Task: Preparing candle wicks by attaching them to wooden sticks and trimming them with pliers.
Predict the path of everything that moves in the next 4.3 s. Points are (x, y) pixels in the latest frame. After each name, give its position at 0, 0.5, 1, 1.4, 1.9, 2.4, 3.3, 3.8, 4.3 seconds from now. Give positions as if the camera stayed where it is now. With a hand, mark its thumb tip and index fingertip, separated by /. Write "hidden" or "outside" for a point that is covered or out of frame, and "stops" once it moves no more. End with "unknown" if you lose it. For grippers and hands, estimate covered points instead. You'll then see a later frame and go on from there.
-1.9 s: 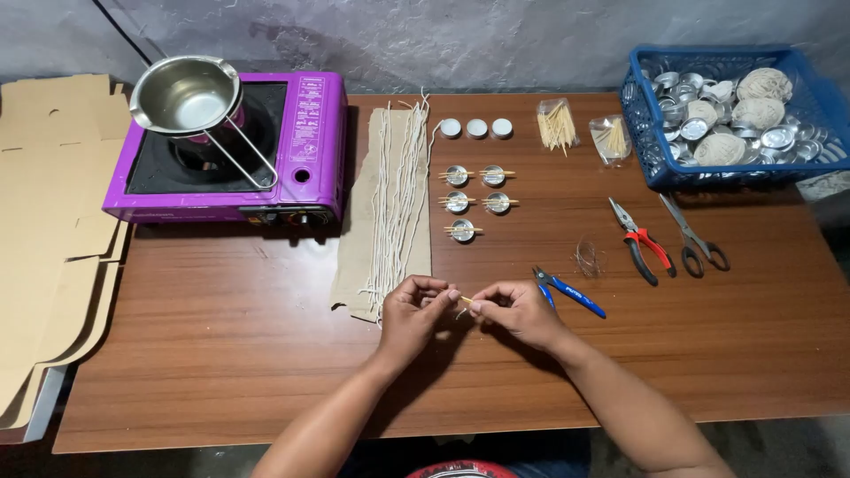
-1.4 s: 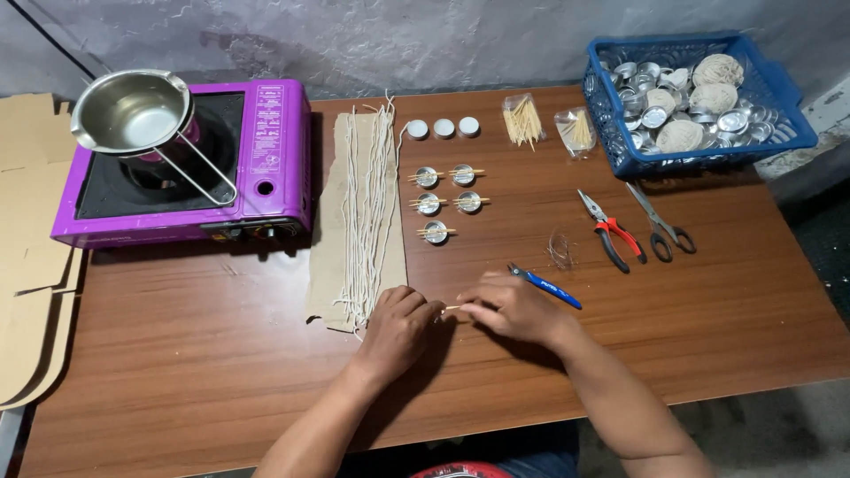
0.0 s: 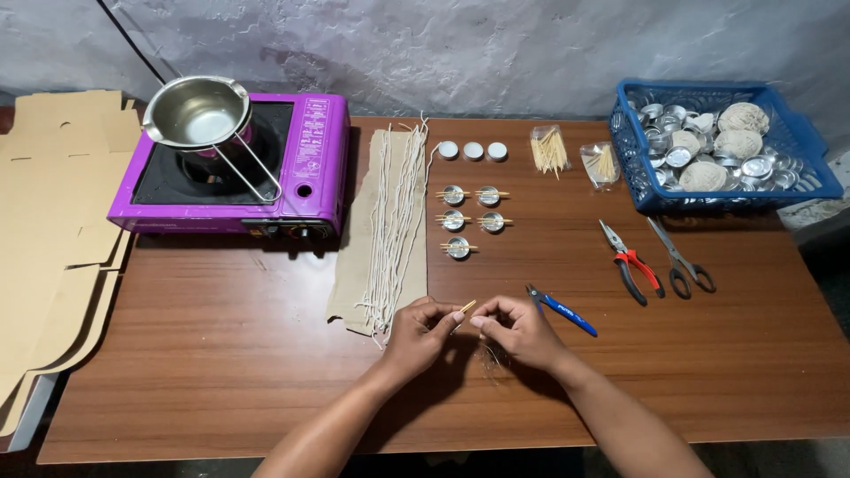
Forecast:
pair of wooden toothpicks: (464, 309) (465, 312) (463, 330) (464, 337) (453, 331) (455, 314) (459, 316) (459, 320) (461, 323)
coil of thin wire: (493, 358) (491, 364) hidden hidden hidden hidden (476, 366) (481, 366) (490, 372)
left hand: (460, 316)/(461, 309) (462, 318)/(462, 310) (458, 331)/(457, 331) (458, 352)/(457, 351) (453, 329)/(453, 330) (450, 316)/(454, 311) (458, 323)/(459, 318) (460, 328)/(459, 327) (459, 330)/(457, 330)
right hand: (476, 321)/(472, 316) (471, 325)/(469, 323) (471, 325)/(469, 326) (472, 333)/(476, 334) (460, 332)/(461, 329) (467, 324)/(461, 316) (465, 328)/(458, 322) (468, 327)/(460, 321) (471, 331)/(467, 330)

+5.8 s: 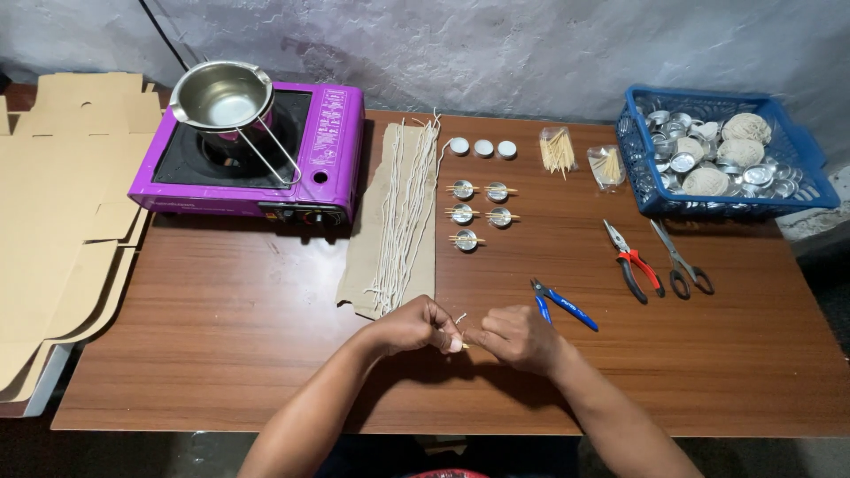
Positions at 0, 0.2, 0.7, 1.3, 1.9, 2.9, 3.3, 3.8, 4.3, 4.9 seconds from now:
pair of wooden toothpicks: (462, 345) (466, 342) (470, 320) (462, 297) (464, 293) (465, 295) (472, 299) (472, 299) (469, 298) (471, 307)
coil of thin wire: hidden hidden (494, 279) (476, 252) (476, 248) (476, 251) (490, 256) (552, 257) (599, 272) (599, 272)
blue-handled wire cutters: (551, 299) (551, 299) (551, 299) (546, 304) (484, 323) (481, 324) (489, 328) (535, 316) (569, 288) (571, 290)
left hand: (461, 354)/(460, 349) (470, 355)/(468, 350) (465, 330)/(468, 322) (458, 303)/(459, 296) (459, 302)/(454, 296) (459, 303)/(455, 297) (467, 306)/(460, 307) (469, 305)/(465, 300) (462, 305)/(464, 297) (467, 313)/(468, 304)
right hand: (474, 334)/(469, 335) (482, 330)/(479, 333) (564, 301)/(568, 278) (547, 338)/(554, 294) (488, 351)/(490, 306) (484, 347)/(486, 308) (491, 354)/(494, 318) (527, 336)/(541, 311) (555, 309)/(583, 289) (480, 306)/(476, 306)

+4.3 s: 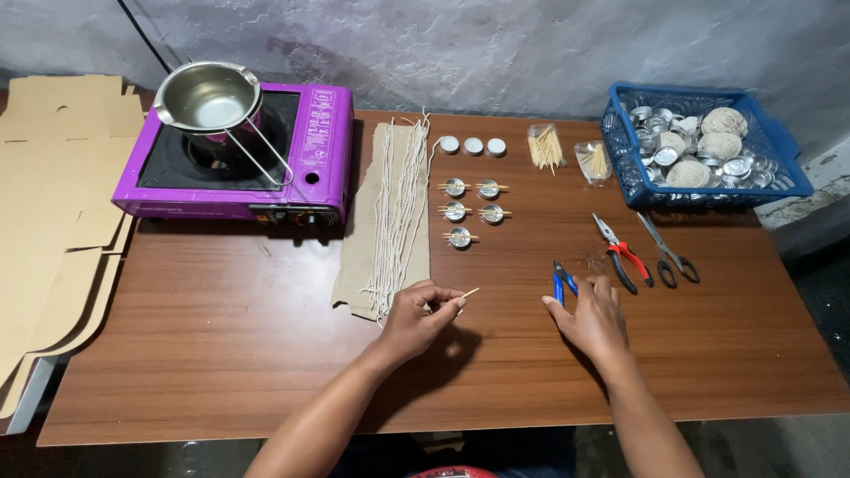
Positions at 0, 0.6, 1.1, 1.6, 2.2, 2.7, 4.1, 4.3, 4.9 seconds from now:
pair of wooden toothpicks: (466, 295) (469, 303) (475, 309) (475, 311) (464, 306) (473, 305) (471, 308) stops
left hand: (460, 302)/(462, 293) (465, 310)/(466, 300) (471, 321)/(474, 309) (472, 318)/(471, 310) (466, 308)/(465, 298) (465, 305)/(466, 306) (463, 307)/(463, 310) stops
right hand: (550, 302)/(576, 282) (478, 302)/(474, 301) (481, 308)/(479, 311) (481, 306)/(480, 310) (481, 303)/(478, 303) (481, 304)/(476, 299) (477, 307)/(477, 306) stops

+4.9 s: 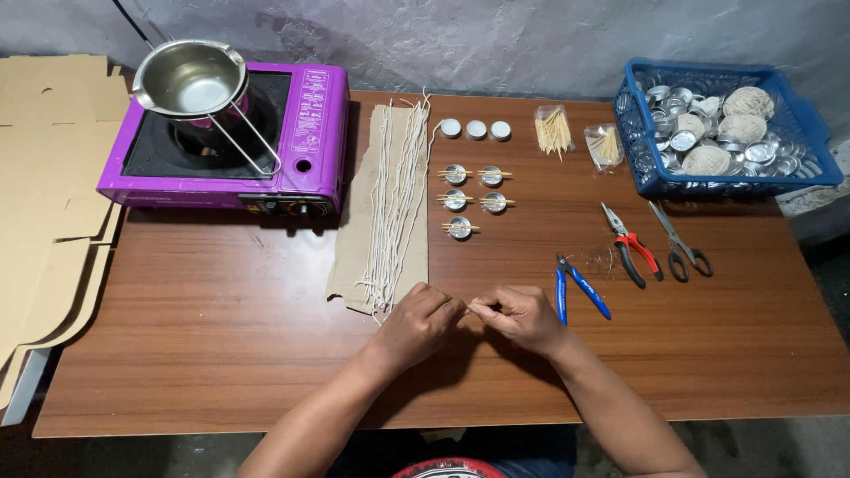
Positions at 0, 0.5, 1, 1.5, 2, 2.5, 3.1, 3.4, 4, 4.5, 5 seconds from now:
pair of wooden toothpicks: (467, 308) (475, 308) (478, 317) (480, 317) (472, 329) (475, 317) (474, 307) (473, 308) (471, 311) stops
left hand: (464, 309)/(459, 307) (467, 308)/(466, 307) (474, 326)/(473, 325) (470, 318)/(471, 316) (469, 332)/(472, 326) (464, 325)/(470, 319) (460, 314)/(467, 312) (462, 313)/(466, 310) (463, 317)/(466, 311) (459, 314)/(467, 313) (459, 320)/(462, 318)
right hand: (473, 306)/(475, 306) (476, 317)/(474, 308) (475, 325)/(476, 319) (477, 324)/(477, 320) (475, 333)/(472, 330) (480, 323)/(476, 319) (483, 309)/(479, 309) (483, 308)/(480, 308) (482, 310)/(479, 309) (482, 307)/(478, 309) (486, 316)/(477, 314)

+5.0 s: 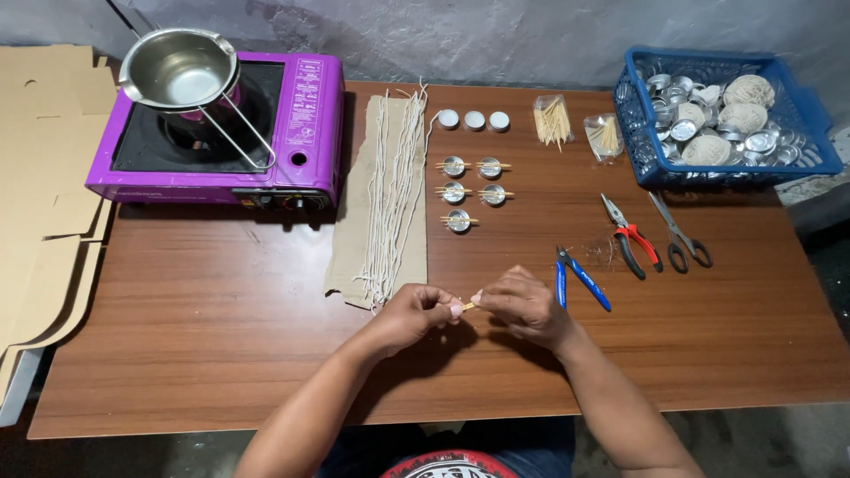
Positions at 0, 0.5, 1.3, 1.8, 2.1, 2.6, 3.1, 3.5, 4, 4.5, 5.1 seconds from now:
pair of wooden toothpicks: (467, 307) (461, 285) (459, 289) (456, 283) (456, 282) (454, 277) (456, 275) (455, 274) (453, 273) (461, 297) (462, 301)
red and black needle-nose pliers: (627, 231) (628, 232) (671, 216) (659, 231) (598, 252) (500, 285) (499, 286) (497, 287) (494, 291) (497, 296) (497, 304)
left hand: (460, 313)/(463, 311) (452, 289)/(455, 292) (454, 291)/(458, 297) (450, 284)/(453, 291) (453, 290)/(456, 289) (447, 279)/(450, 279) (446, 281)/(449, 279) (446, 281)/(449, 277) (448, 280)/(448, 278) (456, 301)/(455, 306) (458, 306)/(457, 311)
right hand: (487, 310)/(478, 308) (629, 249)/(637, 248) (678, 237)/(669, 237) (642, 256)/(643, 262) (597, 273)/(587, 274) (500, 306)/(513, 308) (500, 302)/(513, 309) (496, 306)/(511, 313) (495, 309)/(512, 316) (496, 317)/(514, 318) (499, 324)/(516, 325)

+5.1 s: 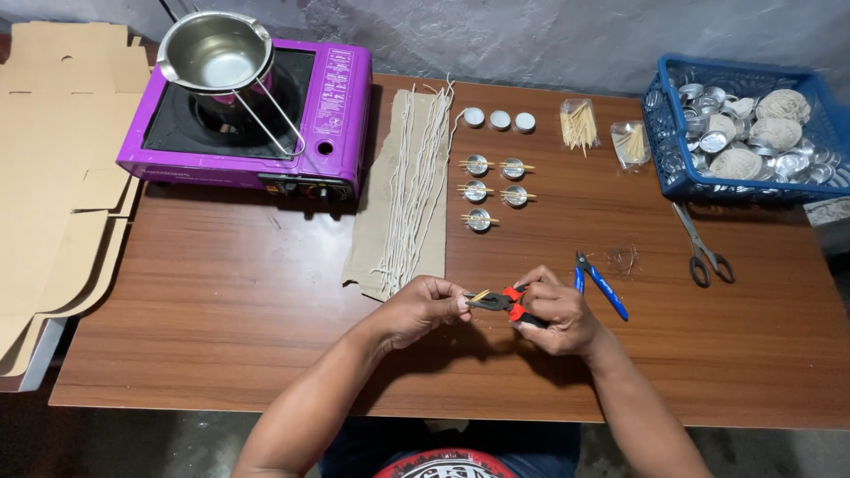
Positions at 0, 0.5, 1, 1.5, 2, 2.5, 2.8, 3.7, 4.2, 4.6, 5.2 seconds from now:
pair of wooden toothpicks: (477, 297) (475, 301) (477, 297) (467, 271) (465, 267) (464, 263) (462, 264) (463, 265) (462, 265) (464, 264) (469, 301)
red and black needle-nose pliers: (513, 303) (511, 306) (512, 303) (504, 290) (499, 295) (497, 291) (496, 294) (495, 297) (495, 298) (497, 298) (506, 306)
left hand: (472, 302)/(471, 307) (473, 310)/(472, 315) (470, 303)/(468, 308) (458, 275)/(458, 272) (457, 271)/(455, 270) (458, 271)/(456, 266) (455, 274)/(454, 270) (453, 270)/(454, 273) (453, 269)/(454, 272) (455, 271)/(456, 273) (465, 307)/(462, 313)
right hand: (512, 323)/(528, 325) (511, 324)/(526, 329) (512, 321)/(527, 326) (499, 311)/(516, 316) (493, 313)/(513, 324) (493, 310)/(514, 323) (489, 316)/(513, 324) (488, 315)/(513, 327) (492, 316)/(515, 329) (495, 317)/(516, 328) (505, 324)/(526, 327)

